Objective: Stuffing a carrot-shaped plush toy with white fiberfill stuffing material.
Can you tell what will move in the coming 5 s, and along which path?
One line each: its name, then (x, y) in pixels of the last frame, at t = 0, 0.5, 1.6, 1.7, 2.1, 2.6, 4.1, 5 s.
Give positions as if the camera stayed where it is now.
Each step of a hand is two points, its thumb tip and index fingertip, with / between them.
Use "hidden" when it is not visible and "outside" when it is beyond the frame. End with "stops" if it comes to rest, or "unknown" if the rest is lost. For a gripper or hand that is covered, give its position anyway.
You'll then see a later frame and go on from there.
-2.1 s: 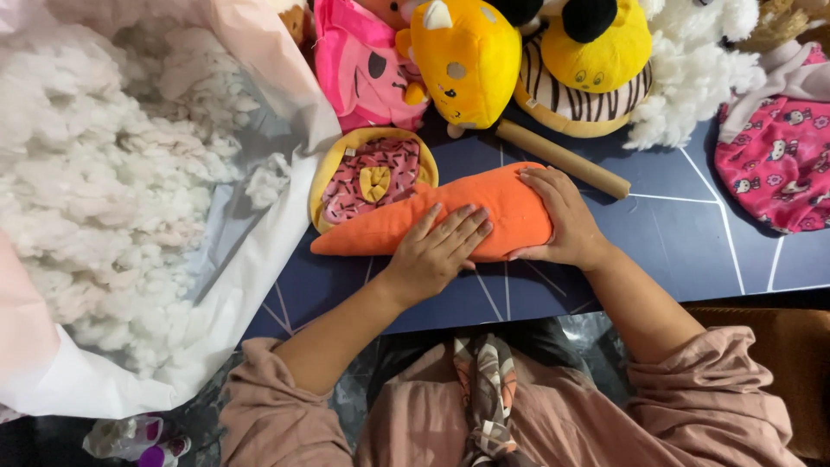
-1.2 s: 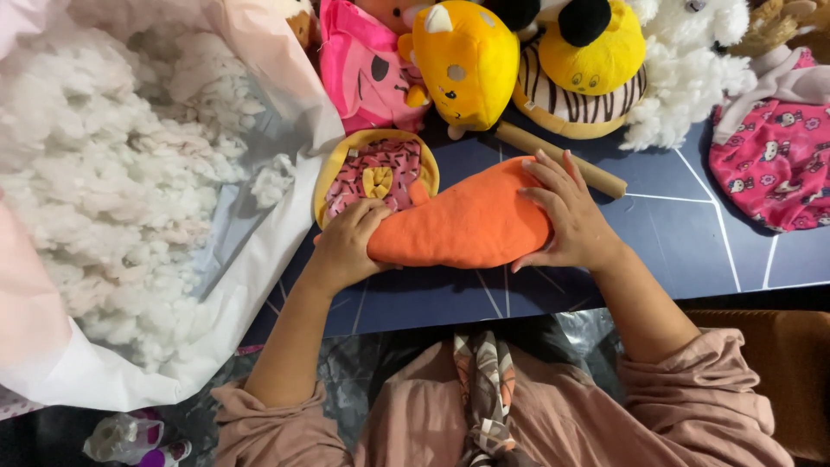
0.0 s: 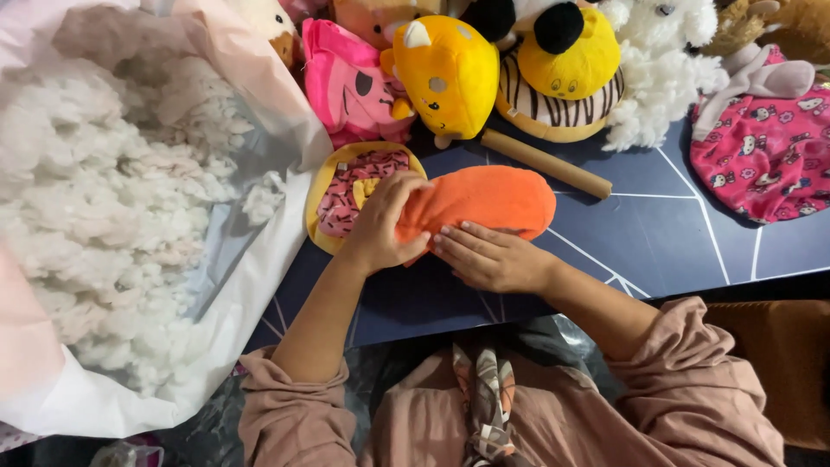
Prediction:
orange carrot plush toy: (447, 211) (446, 203) (440, 201) stops
left hand: (432, 240)/(433, 184) (432, 211)/(436, 201) (447, 226)/(440, 224) (441, 221)/(414, 163) (445, 248)/(437, 176) (444, 259)/(424, 161) (433, 253)/(424, 165) (418, 259)/(443, 193)
right hand: (449, 267)/(435, 251) (442, 252)/(439, 231) (447, 228)/(448, 220) (446, 228)/(444, 214) (437, 230)/(434, 205) (453, 235)/(444, 216) (451, 229)/(452, 188) (470, 241)/(454, 202)

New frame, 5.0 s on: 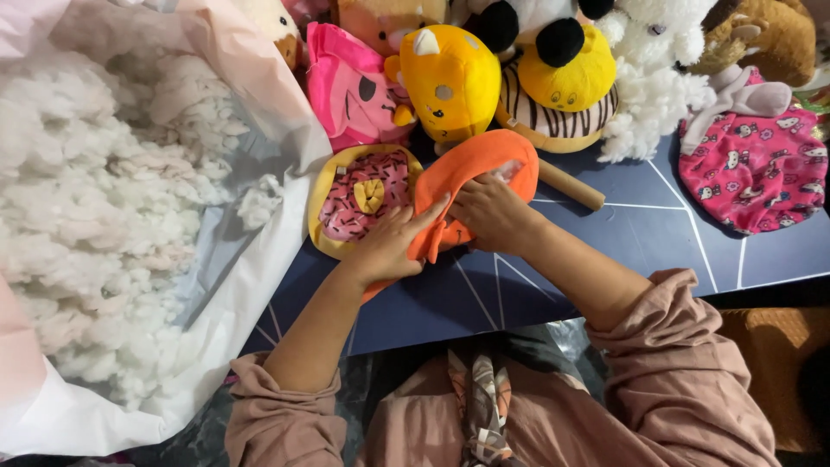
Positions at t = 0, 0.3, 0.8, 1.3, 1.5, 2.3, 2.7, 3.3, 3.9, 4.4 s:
orange carrot plush toy: (441, 208) (441, 208) (449, 208) (464, 223) (462, 223) (443, 217) stops
left hand: (420, 268)/(446, 204) (423, 270)/(447, 197) (423, 268)/(435, 191) (421, 279)/(414, 211) (425, 287)/(412, 232) (444, 265)/(431, 188) (444, 261)/(426, 183) (448, 276)/(441, 206) (442, 258)/(425, 168) (433, 261)/(449, 200)
right hand: (471, 251)/(455, 213) (462, 242)/(446, 198) (460, 234)/(453, 204) (497, 260)/(489, 244) (503, 255)/(497, 239) (486, 222)/(490, 211) (460, 247)/(458, 222) (464, 250)/(456, 234) (476, 249)/(473, 236) (467, 251)/(447, 222)

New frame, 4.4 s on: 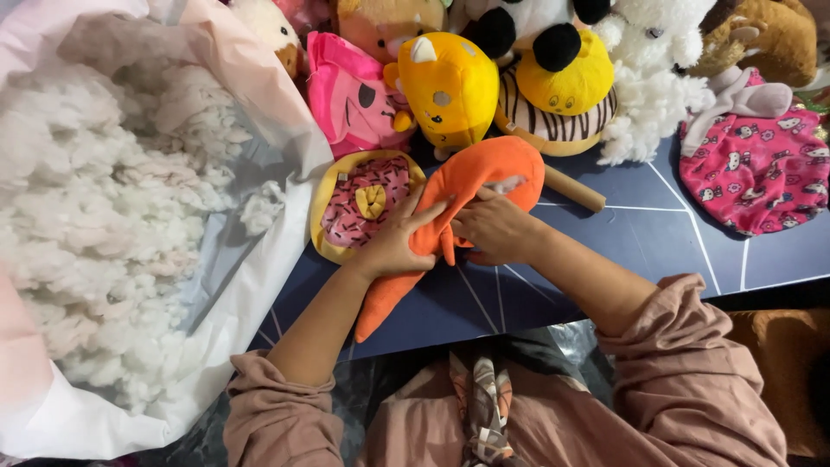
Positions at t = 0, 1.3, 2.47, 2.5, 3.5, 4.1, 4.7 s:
orange carrot plush toy: (437, 218) (450, 229) (460, 214) (460, 214) (449, 213) (461, 217) (456, 219)
left hand: (433, 264)/(449, 203) (415, 274)/(430, 206) (451, 257)/(465, 186) (454, 260)/(463, 184) (453, 255)/(468, 202) (462, 222)/(458, 159) (468, 241)/(457, 178)
right hand: (467, 254)/(447, 225) (493, 266)/(492, 244) (478, 249)/(472, 204) (479, 249)/(471, 203) (461, 280)/(463, 245) (464, 277)/(465, 249) (444, 260)/(452, 240)

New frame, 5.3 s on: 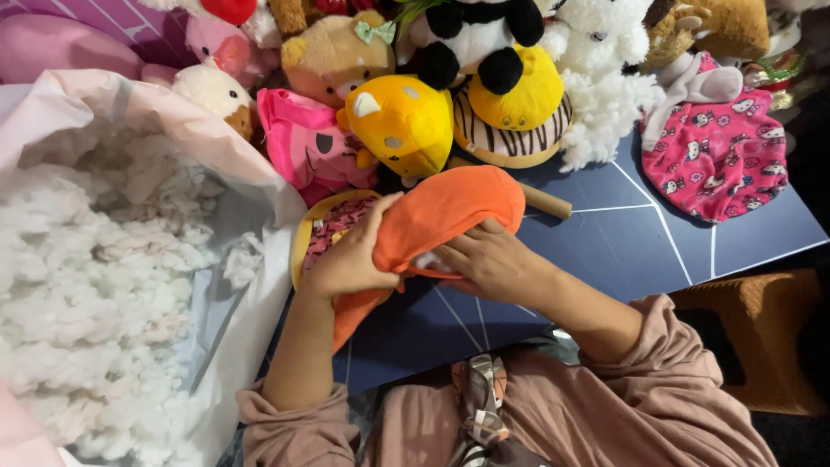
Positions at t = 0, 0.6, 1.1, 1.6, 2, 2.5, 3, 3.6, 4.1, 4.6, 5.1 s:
clump of white fiberfill: (602, 114) (602, 114) (602, 114) (602, 114) (602, 114) (602, 114) (602, 114) (602, 114) (602, 114) (587, 129) (608, 122)
left hand: (397, 282)/(404, 194) (444, 294)/(423, 204) (444, 255)/(439, 230) (436, 230)/(432, 217) (441, 234)/(426, 225) (444, 228)/(420, 232) (425, 237)/(409, 225) (417, 234)/(403, 219) stops
right hand: (439, 282)/(427, 245) (466, 266)/(458, 189) (460, 235)/(453, 186) (467, 227)/(456, 195) (458, 239)/(447, 207) (448, 251)/(455, 220) (450, 241)/(462, 216) (480, 219)/(482, 176) (581, 125)/(654, 73) (571, 115)/(596, 75) (617, 101)/(663, 72)

